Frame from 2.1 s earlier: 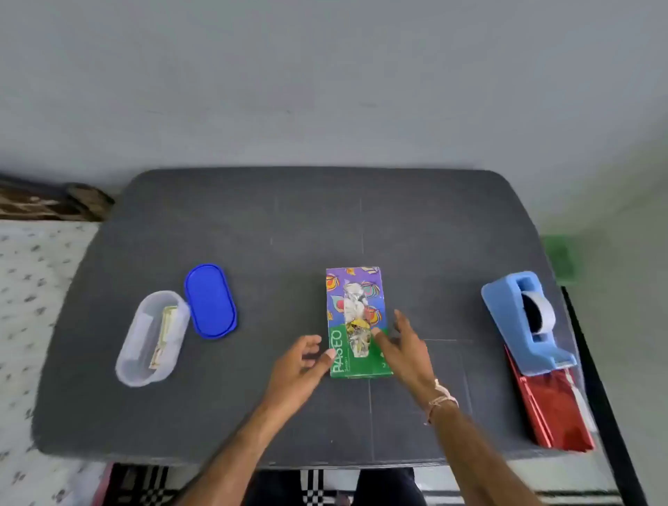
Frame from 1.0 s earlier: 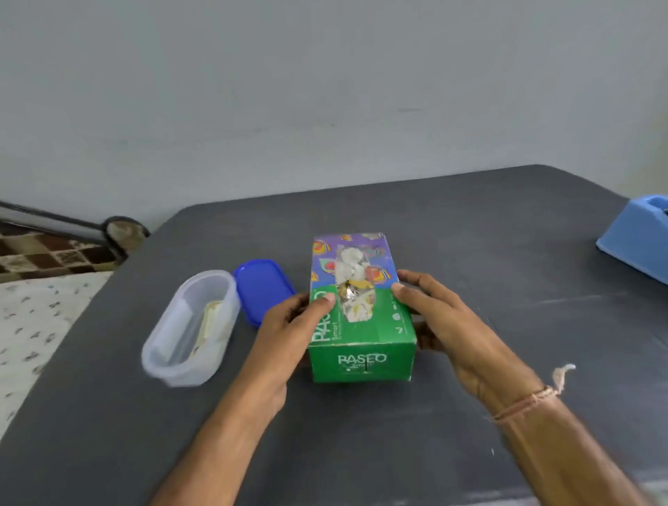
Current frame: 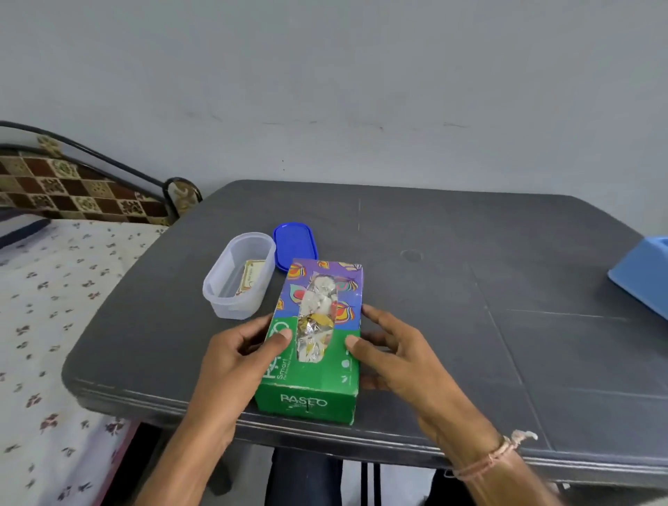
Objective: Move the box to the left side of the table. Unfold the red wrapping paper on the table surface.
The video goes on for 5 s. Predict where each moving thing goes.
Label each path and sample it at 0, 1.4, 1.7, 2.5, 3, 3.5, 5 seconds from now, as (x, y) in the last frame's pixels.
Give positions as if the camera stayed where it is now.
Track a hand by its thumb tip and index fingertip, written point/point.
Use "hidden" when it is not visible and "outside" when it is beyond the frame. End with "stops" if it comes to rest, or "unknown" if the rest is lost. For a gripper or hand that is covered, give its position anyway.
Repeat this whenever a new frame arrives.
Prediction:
green and purple Paseo tissue box: (314, 336) hidden hidden (296, 296) stops
red and silver foil wrapping paper: outside outside outside (525, 327) (483, 322) (499, 292) (487, 300)
left hand: (289, 333)/(294, 315) outside outside (502, 319)/(491, 321) (444, 275)/(437, 252) (457, 276)/(455, 266) (451, 247)/(433, 222)
right hand: (348, 342)/(355, 307) outside outside (601, 291)/(619, 277) (489, 296)/(477, 291) (520, 251)/(531, 242) (524, 241)/(509, 241)

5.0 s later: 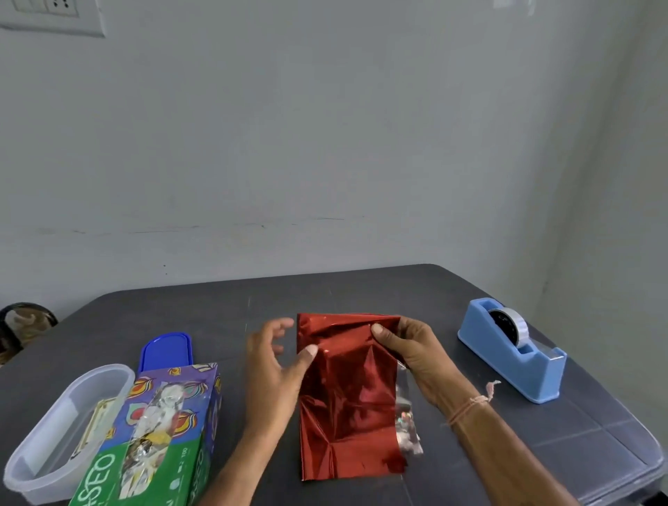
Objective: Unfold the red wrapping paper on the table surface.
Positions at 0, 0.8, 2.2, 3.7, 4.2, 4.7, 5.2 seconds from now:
red and silver foil wrapping paper: (353, 396) (397, 403) (369, 437) (398, 400) (399, 418) (361, 442) (358, 446)
left hand: (315, 347)/(295, 325) (318, 304)/(331, 329) (404, 374)/(389, 373) (291, 295)/(278, 274) (364, 450)/(340, 387) (333, 465)/(315, 394) (332, 462)/(310, 386)
right hand: (373, 330)/(366, 329) (401, 303)/(384, 318) (429, 344)/(384, 364) (485, 358)/(482, 356) (458, 323)/(457, 311) (390, 441)/(390, 387) (383, 442)/(387, 384)

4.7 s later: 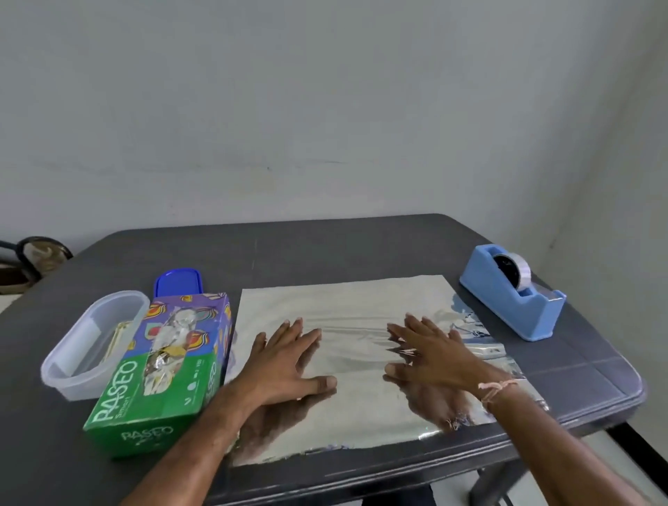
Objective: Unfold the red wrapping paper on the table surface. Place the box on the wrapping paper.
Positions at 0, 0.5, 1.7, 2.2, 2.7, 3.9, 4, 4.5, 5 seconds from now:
green and purple Paseo tissue box: (167, 367) (167, 367) (178, 323) (371, 299) (373, 320) (365, 324) stops
red and silver foil wrapping paper: (360, 363) (357, 364) (372, 370) (356, 378) (341, 374) (323, 361) stops
left hand: (334, 381)/(318, 324) (332, 376)/(314, 317) (155, 319)/(124, 288) (319, 340)/(293, 310) (291, 357)/(270, 320) (288, 355)/(272, 317) (288, 355)/(271, 315) (298, 363)/(280, 322) (347, 372)/(329, 322)
right hand: (386, 365)/(389, 322) (381, 364)/(387, 318) (208, 331)/(196, 319) (399, 289)/(394, 288) (397, 305)/(392, 304) (415, 361)/(410, 327) (415, 372)/(412, 336) (408, 370)/(410, 325) (395, 367)/(396, 318)

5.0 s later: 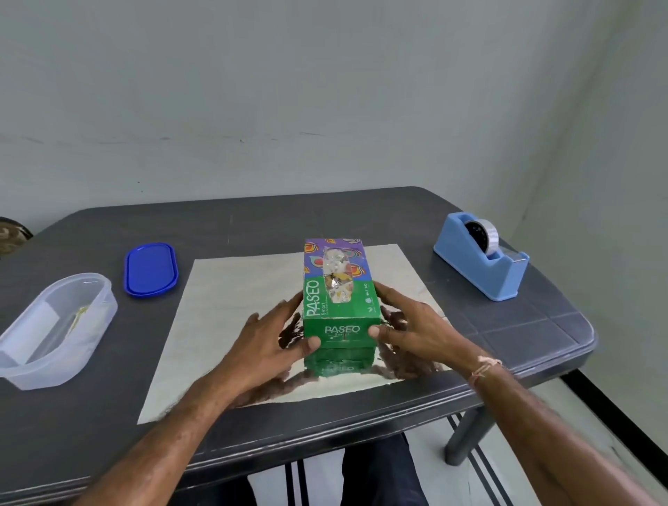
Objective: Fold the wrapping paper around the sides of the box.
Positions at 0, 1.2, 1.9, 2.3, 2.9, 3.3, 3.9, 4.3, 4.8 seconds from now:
left hand: (321, 334)/(305, 290) (320, 307)/(311, 279) (327, 313)/(317, 269) (324, 304)/(321, 267) (322, 303)/(318, 264) (327, 307)/(321, 268) (334, 260)/(332, 262) (358, 242)/(342, 260) (366, 212)/(347, 240)
right hand: (368, 328)/(369, 284) (379, 288)/(376, 304) (372, 288)/(373, 309) (379, 287)/(377, 302) (401, 283)/(410, 290) (363, 262)/(363, 230) (378, 219)/(358, 228) (375, 229)/(365, 225) (385, 220)/(373, 222)

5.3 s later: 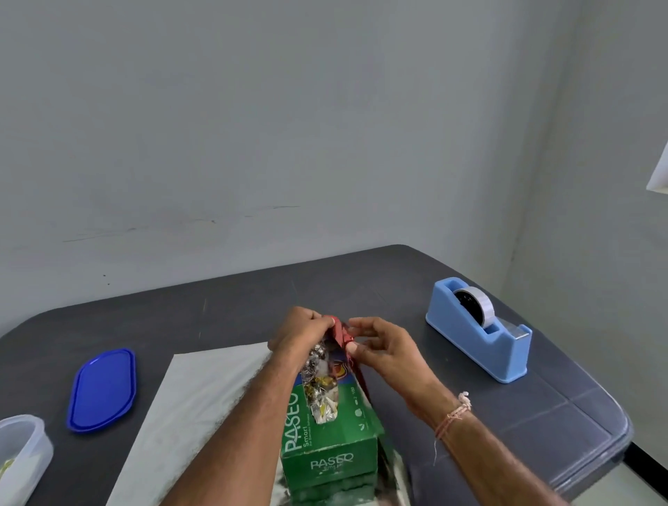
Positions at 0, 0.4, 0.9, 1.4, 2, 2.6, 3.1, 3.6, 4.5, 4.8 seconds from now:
green and purple Paseo tissue box: (327, 415) (327, 415) (327, 415) (320, 418) (313, 421) (309, 418) (315, 421) (307, 413) stops
red and silver foil wrapping paper: (183, 433) (188, 416) (272, 453) (264, 466) (264, 485) (264, 480) (267, 477) (273, 460) (341, 405) (341, 403)
left hand: (338, 321)/(332, 331) (321, 320)/(319, 331) (321, 320)/(300, 304) (335, 355)/(319, 329) (331, 356)/(317, 331) (330, 357)/(314, 331) (330, 358)/(314, 332) (337, 300)/(299, 301) (337, 318)/(337, 308) (358, 309)/(335, 318)
right hand: (348, 350)/(349, 326) (328, 382)/(334, 334) (320, 394)/(332, 334) (328, 383)/(334, 358) (339, 463)/(346, 459) (325, 474)/(331, 466) (335, 396)/(347, 350) (329, 443)/(338, 346) stops

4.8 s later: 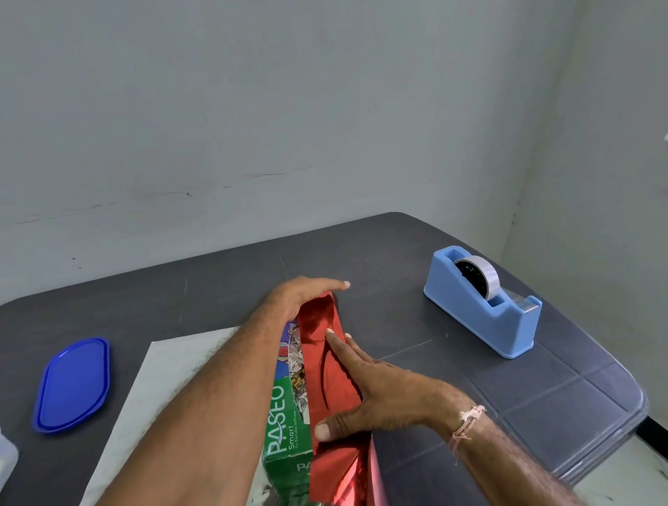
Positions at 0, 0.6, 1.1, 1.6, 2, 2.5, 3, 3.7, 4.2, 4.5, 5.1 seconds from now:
green and purple Paseo tissue box: (294, 405) (294, 405) (297, 401) (303, 403) (301, 403) (319, 394) (297, 388) (288, 380) (285, 406) (278, 403) (287, 403)
red and silver foil wrapping paper: (332, 391) (229, 470) outside outside outside outside stops
left hand: (350, 284)/(326, 294) (297, 258)/(289, 258) (272, 393)/(271, 357) (268, 390)/(269, 356) (266, 390)/(268, 357) (276, 392)/(273, 360) (262, 364)/(288, 387) (244, 384)/(253, 355) (253, 402)/(261, 391) (252, 402)/(258, 379) (259, 423)/(260, 382)
right hand: (319, 439)/(328, 326) (322, 432)/(332, 323) (313, 434)/(332, 328) (259, 447)/(316, 336) (273, 438)/(310, 338) (380, 337)/(383, 316) (334, 361)/(325, 351) (289, 396)/(317, 339) (324, 384)/(312, 374) (316, 386)/(310, 373) (319, 379)/(318, 362)

